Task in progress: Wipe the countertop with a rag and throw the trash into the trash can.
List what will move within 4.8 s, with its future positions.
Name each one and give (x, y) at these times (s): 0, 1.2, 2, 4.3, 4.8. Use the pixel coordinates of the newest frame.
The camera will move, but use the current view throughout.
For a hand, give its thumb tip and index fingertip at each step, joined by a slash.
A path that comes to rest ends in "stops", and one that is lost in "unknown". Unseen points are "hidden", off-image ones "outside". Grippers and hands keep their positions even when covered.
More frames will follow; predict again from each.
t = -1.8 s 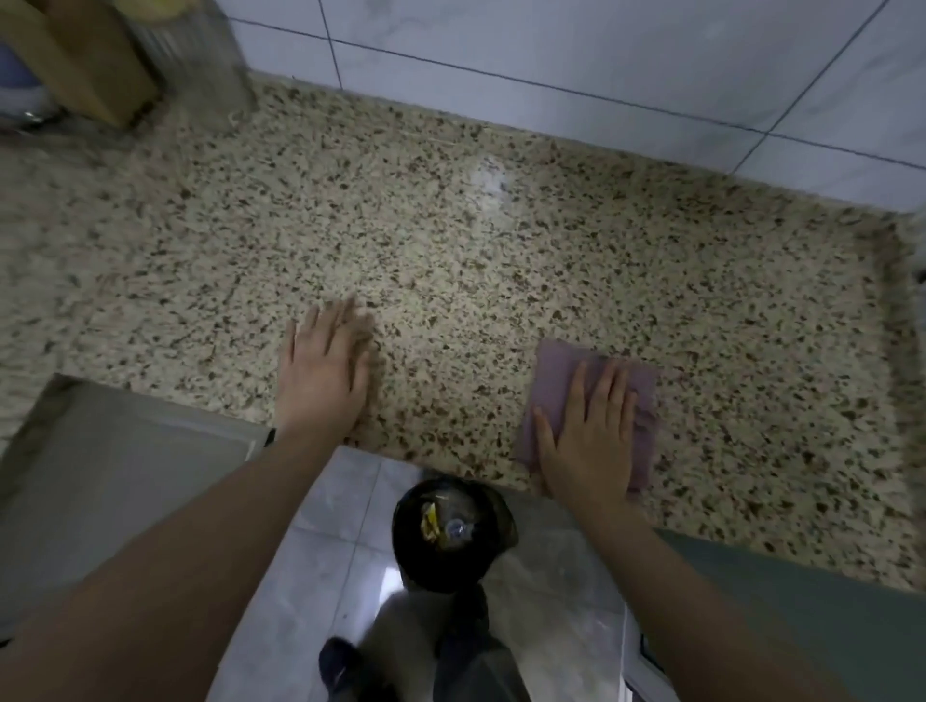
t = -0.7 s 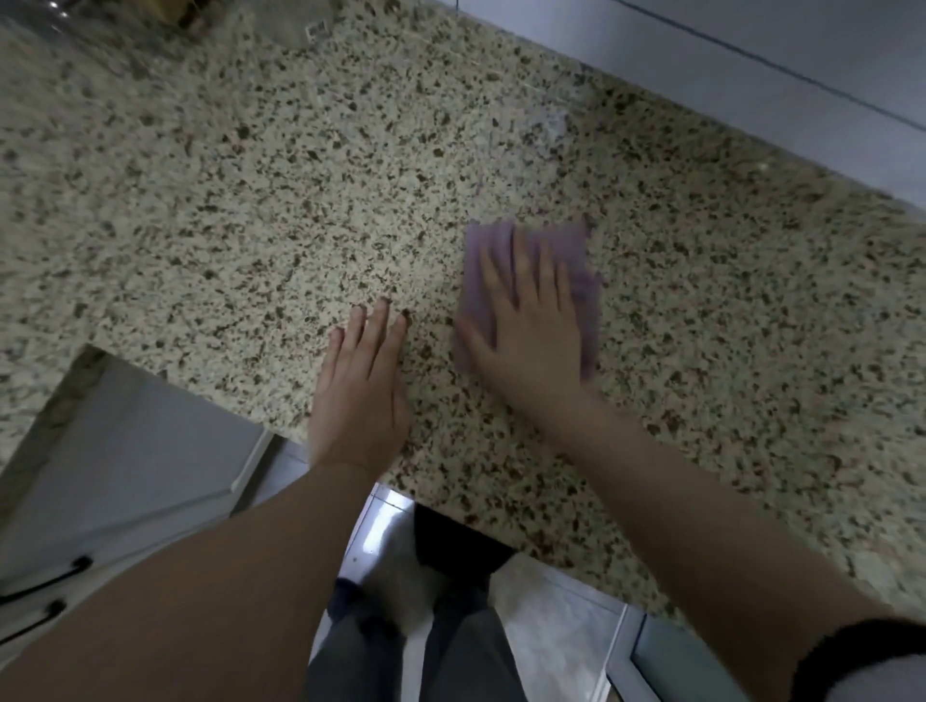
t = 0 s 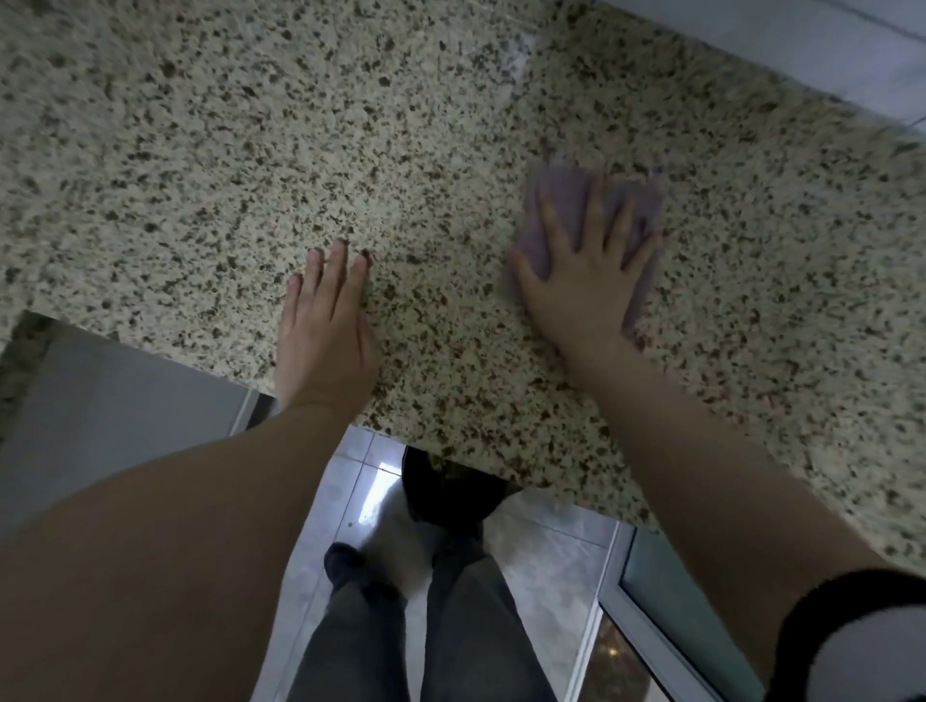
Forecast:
purple rag: (589, 243) (300, 290) outside (96, 455) outside
left hand: (354, 311)/(351, 255) (71, 294)/(84, 246) outside outside outside
right hand: (515, 249)/(548, 193) (240, 289)/(261, 232) outside (137, 430)/(86, 411) outside

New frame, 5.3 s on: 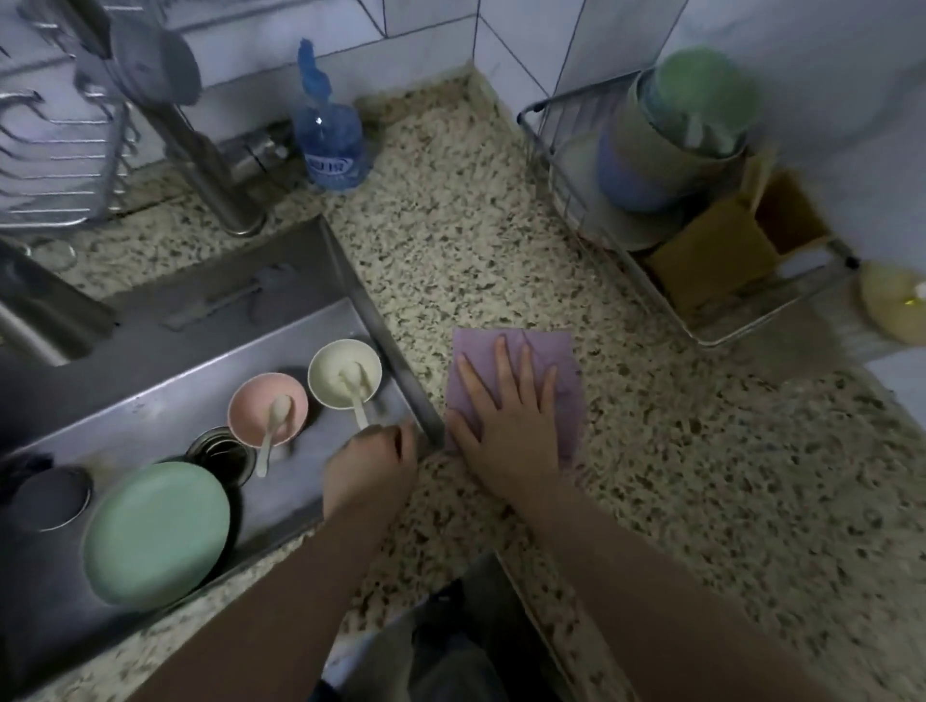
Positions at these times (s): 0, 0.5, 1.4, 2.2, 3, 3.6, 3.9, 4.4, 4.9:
purple rag: (515, 394) (477, 212) (397, 222) (439, 502) outside outside outside outside outside
left hand: (406, 422)/(397, 450) (403, 424)/(394, 448) (406, 424)/(396, 459) (220, 531)/(222, 532) outside outside outside outside outside
right hand: (456, 412)/(470, 357) (433, 230)/(435, 188) (363, 262)/(347, 220) (385, 523)/(380, 474) outside outside outside outside outside

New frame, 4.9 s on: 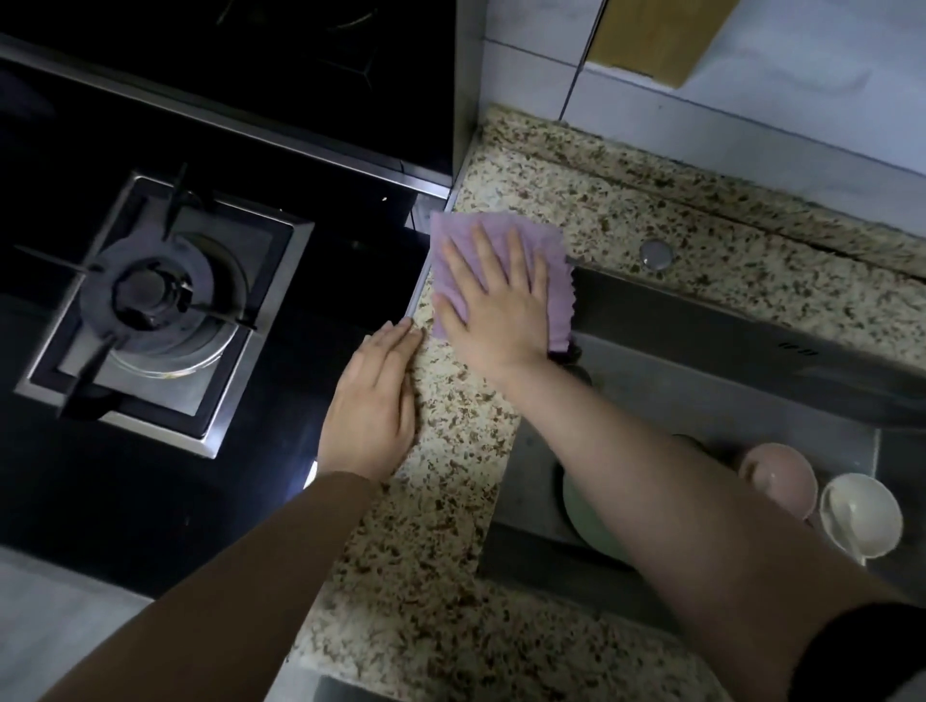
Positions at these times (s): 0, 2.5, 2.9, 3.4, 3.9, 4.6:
purple rag: (501, 281) outside outside outside outside outside
left hand: (401, 375)/(414, 331) outside outside outside outside outside
right hand: (443, 295)/(455, 244) outside outside unknown

